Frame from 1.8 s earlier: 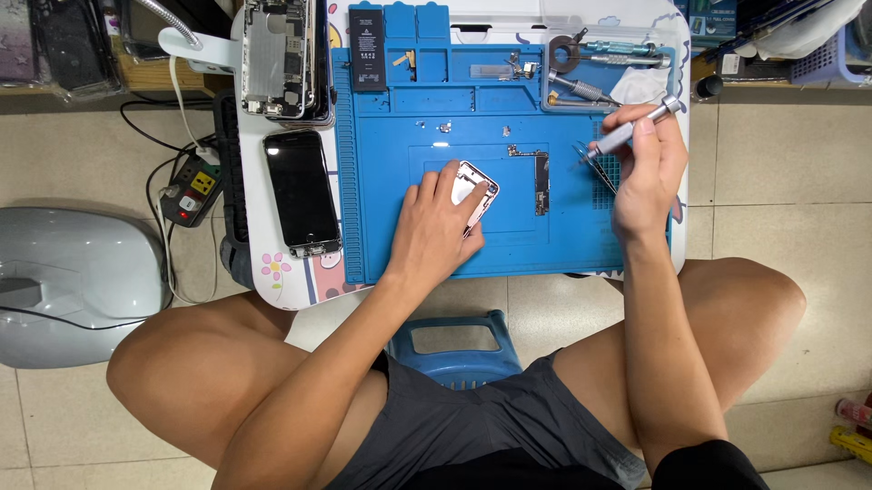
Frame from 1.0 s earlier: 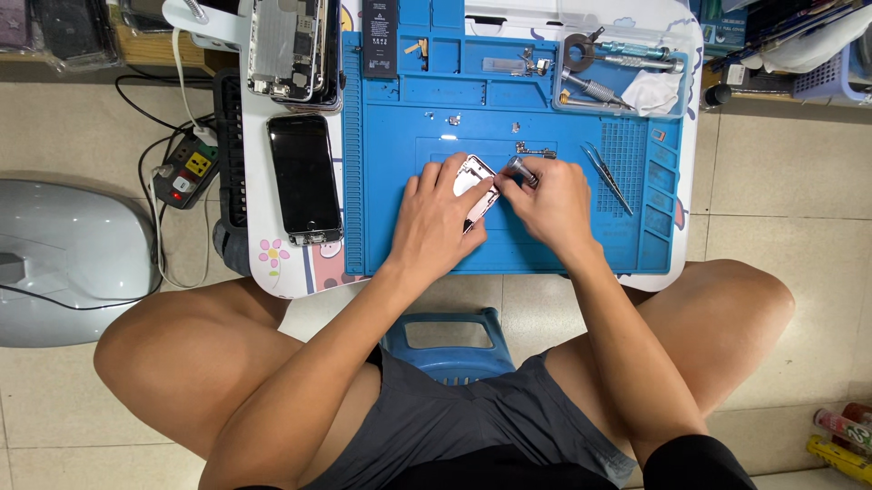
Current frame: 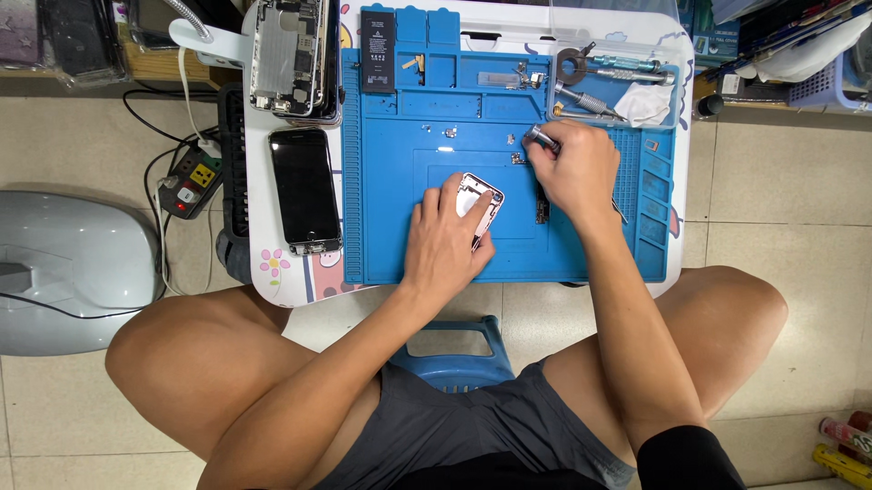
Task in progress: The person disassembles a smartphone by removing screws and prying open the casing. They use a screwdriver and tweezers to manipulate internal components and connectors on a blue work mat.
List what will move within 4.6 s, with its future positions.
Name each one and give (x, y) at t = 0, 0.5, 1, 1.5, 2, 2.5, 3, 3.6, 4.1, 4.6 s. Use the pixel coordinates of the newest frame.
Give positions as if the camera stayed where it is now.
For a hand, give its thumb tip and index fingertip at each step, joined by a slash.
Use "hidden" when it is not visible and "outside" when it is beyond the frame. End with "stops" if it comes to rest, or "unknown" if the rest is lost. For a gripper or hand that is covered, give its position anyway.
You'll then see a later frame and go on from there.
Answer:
silver screwdriver with thick grip: (544, 139) (540, 141) (588, 170) (586, 186) (531, 208) (551, 185) (646, 170) (676, 173) (667, 162) (664, 192)
left hand: (483, 234)/(486, 199) (485, 235)/(486, 199) (484, 236)/(486, 198) (489, 238)/(486, 193) (497, 209)/(499, 209) (505, 177)/(506, 183) (502, 172)/(496, 180) (510, 178)/(510, 178) (509, 184)/(506, 179) (510, 191)/(506, 190)
right hand: (538, 145)/(539, 155) (537, 142)/(537, 141) (566, 161)/(558, 165) (563, 181)/(554, 181) (506, 207)/(500, 207) (522, 186)/(508, 183) (679, 151)/(620, 157) (662, 177)/(678, 168) (652, 179)/(677, 163) (653, 200)/(671, 188)

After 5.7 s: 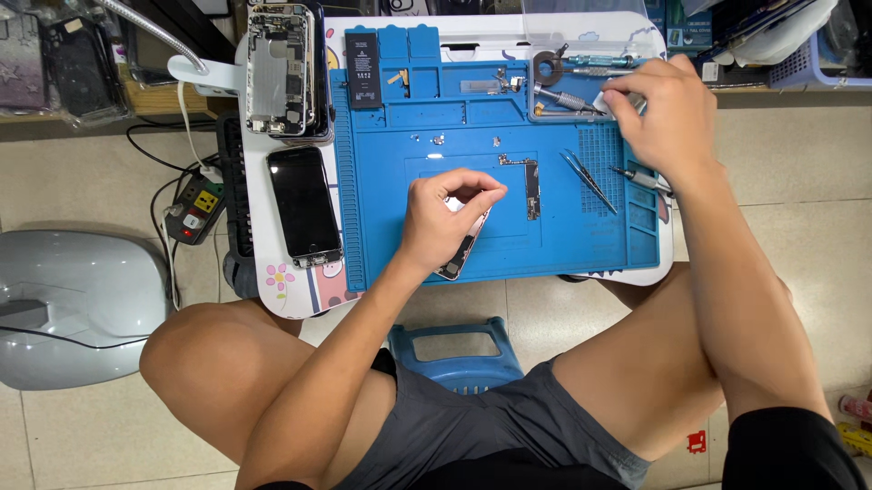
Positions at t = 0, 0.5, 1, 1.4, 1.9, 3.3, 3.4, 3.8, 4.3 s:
slim silver screwdriver with ridged grip: (599, 72) (607, 76) (677, 111) (544, 213) (634, 238) (618, 240) (616, 244) (609, 252) (609, 257)
left hand: (501, 190)/(503, 190) (479, 170)/(482, 168) (485, 180)/(485, 173) (479, 186)/(479, 182) (501, 238)/(504, 241) (504, 236)/(509, 239) (508, 238)/(511, 241) (506, 254)/(508, 260) (512, 257)/(511, 263)
right hand: (609, 91)/(605, 91) (599, 83)/(607, 67) (656, 109)/(660, 109) (527, 213)/(529, 215) (590, 237)/(590, 233) (570, 242)/(568, 238) (564, 245)/(565, 241) (560, 255)/(562, 255) (549, 256)/(555, 256)

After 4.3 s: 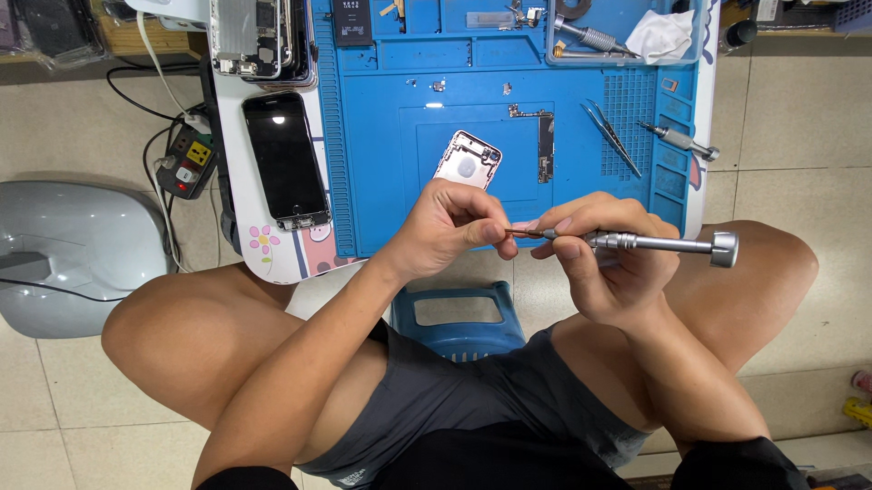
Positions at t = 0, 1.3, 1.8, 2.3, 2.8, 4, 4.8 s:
slim silver screwdriver with ridged grip: (627, 241) (544, 124) (530, 124) (521, 129) (519, 129) (502, 130) (482, 221)
left hand: (512, 231)/(512, 237) (483, 202)/(477, 158) stops
right hand: (553, 235)/(562, 233) (511, 122)/(519, 129) (503, 127)/(509, 134) (497, 131)/(506, 137) (496, 132)/(505, 138) (486, 138)/(529, 83) (498, 153)/(469, 152)

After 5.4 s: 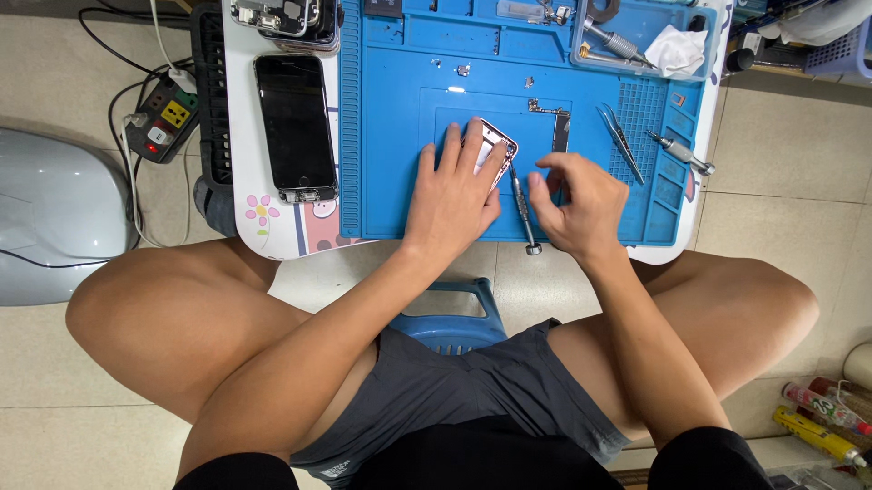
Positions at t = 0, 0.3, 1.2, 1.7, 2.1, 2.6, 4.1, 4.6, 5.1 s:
slim silver screwdriver with ridged grip: (523, 211) (526, 203) (568, 192) (597, 118) (557, 109) (548, 113) (543, 109) (532, 110) (534, 107)
right hand: (533, 169)/(537, 164) (520, 208)/(530, 198) (545, 193)/(561, 168) (579, 113)/(562, 118) (533, 112)/(536, 118) (523, 116)/(527, 125) (553, 96)/(566, 68) (539, 104)/(544, 83) (530, 99)/(551, 74)

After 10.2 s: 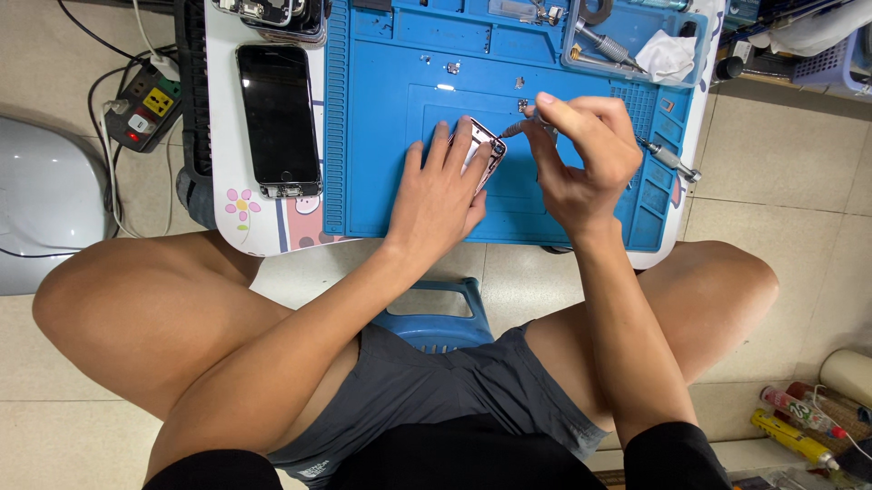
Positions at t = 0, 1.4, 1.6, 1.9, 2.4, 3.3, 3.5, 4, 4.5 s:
rose-gold phone housing: (465, 166) (458, 169) (458, 168) (458, 171) (461, 169) (468, 163) (477, 168) (487, 192) (474, 205)
slim silver screwdriver with ridged grip: (525, 125) (675, 31) (662, 31) (658, 24) stops
left hand: (484, 191)/(486, 143) (479, 185)/(490, 139) (480, 183)/(490, 139) (479, 183)/(490, 142) (480, 188)/(487, 146) (473, 188)/(482, 134) (480, 188)/(491, 149) (486, 205)/(509, 188) (508, 201)/(495, 137)
right hand: (531, 110)/(539, 99) (705, 32)/(719, 34) (688, 42)/(706, 33) (675, 55)/(713, 38) (514, 151)/(517, 138) (506, 155)/(507, 149) (513, 155)/(501, 152) (521, 174)/(514, 176) (518, 183)/(509, 185)

